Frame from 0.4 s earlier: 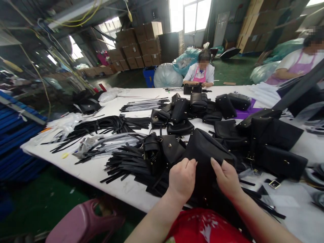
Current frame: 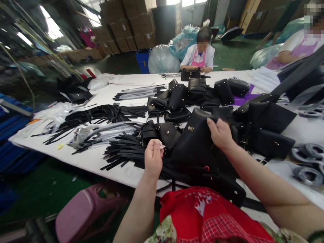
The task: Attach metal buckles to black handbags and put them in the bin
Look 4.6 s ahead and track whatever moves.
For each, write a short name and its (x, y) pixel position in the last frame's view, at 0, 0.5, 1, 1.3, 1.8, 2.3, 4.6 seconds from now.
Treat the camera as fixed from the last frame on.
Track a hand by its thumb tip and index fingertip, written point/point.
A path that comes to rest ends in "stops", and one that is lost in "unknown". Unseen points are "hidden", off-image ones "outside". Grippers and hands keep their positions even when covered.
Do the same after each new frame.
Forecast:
black handbag with gold clasp: (227, 187) (227, 187) (218, 173) (229, 181) (233, 205) (240, 206) hidden
black handbag with gold clasp: (198, 140) (226, 117) stops
left hand: (160, 142)/(163, 148) (170, 164)/(169, 165) (196, 167)/(197, 169) (199, 171)/(202, 173) (208, 184)/(209, 183) (217, 194)/(214, 191) (231, 206)/(225, 205)
right hand: (207, 121)/(205, 126) (220, 142)/(225, 143) (219, 190)/(223, 189) (230, 195)/(232, 199) (237, 240)/(257, 238) (236, 237)/(251, 231) unknown

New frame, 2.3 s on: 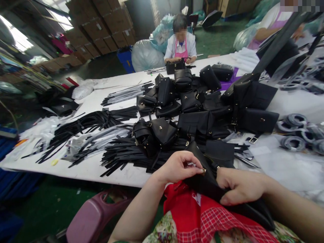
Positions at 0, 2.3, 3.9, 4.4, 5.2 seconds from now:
black handbag with gold clasp: (223, 179) hidden (239, 169) (235, 172) (229, 175)
left hand: (204, 173)/(202, 171) (218, 181)/(213, 181) (183, 162)/(180, 162) (177, 160)/(174, 163) (178, 164)/(177, 167)

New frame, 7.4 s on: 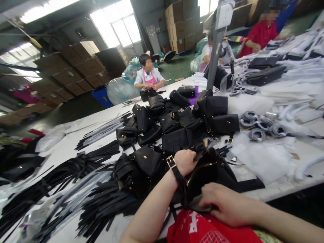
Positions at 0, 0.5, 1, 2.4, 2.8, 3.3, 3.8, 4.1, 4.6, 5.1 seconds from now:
black handbag with gold clasp: (208, 175) (208, 180) (205, 173) (184, 163) (189, 164) (192, 165) (193, 164) (188, 165) (183, 164) (186, 164)
left hand: (198, 159)/(194, 162) (195, 181)/(196, 181) (199, 150)/(189, 154) (195, 177)/(200, 177) (198, 189)/(201, 178) (196, 190)/(195, 179) (192, 181)/(196, 184) (194, 181)/(197, 182) (188, 174)/(191, 177) (183, 170)/(186, 174)
right hand: (212, 211)/(206, 211) (222, 165)/(226, 178) (202, 144)/(199, 142) (197, 178)/(192, 175) (196, 177)/(195, 178) (196, 178)/(195, 178) (199, 182)/(196, 183) (201, 185)/(198, 188) (193, 187)/(199, 191) (194, 166)/(187, 171)

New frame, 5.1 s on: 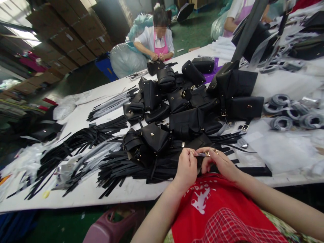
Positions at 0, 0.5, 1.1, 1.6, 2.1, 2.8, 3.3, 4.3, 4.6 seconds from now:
black handbag with gold clasp: (198, 146) (192, 149) (198, 150) (197, 153) (188, 99) (189, 78) stops
black handbag with gold clasp: (155, 137) (155, 137) (155, 137) (155, 137) (155, 137) (172, 148) (197, 165) (207, 172) (210, 175)
left hand: (193, 152)/(196, 156) (197, 151)/(200, 157) (164, 164)/(165, 167) (153, 172)/(158, 178) (141, 180)/(148, 188) (144, 183)/(152, 192) (140, 172)/(148, 168) (187, 178)/(188, 180) (144, 172)/(149, 174)
right hand: (207, 150)/(196, 153) (204, 152)/(197, 154) (215, 155)/(211, 146) (202, 159)/(192, 147) (193, 99)/(195, 97) unknown

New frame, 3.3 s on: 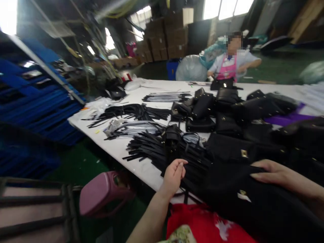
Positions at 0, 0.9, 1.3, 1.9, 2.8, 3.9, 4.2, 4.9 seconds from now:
black handbag with gold clasp: (251, 199) (257, 217) (259, 223) (261, 226) (233, 231) outside outside outside
left hand: (183, 163)/(187, 165) (230, 203)/(230, 206) (190, 166)/(189, 170) (198, 190)/(195, 195) (208, 169)/(212, 173) (228, 211)/(237, 219) (215, 174)/(218, 179) (216, 179)/(227, 189)

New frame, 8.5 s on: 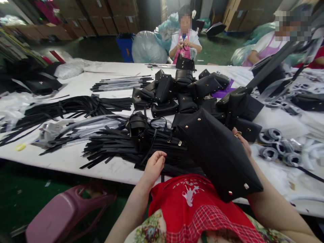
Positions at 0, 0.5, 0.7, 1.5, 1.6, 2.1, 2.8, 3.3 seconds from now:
black handbag with gold clasp: hidden (211, 148) (206, 148) (204, 144) (206, 150) (217, 125) (222, 80) (222, 80)
left hand: (166, 157)/(165, 157) (177, 162)/(176, 166) (205, 172)/(204, 170) (214, 184)/(210, 185) (204, 180)/(199, 179) (179, 158)/(179, 159) (177, 156)/(177, 157) (180, 155)/(180, 160)

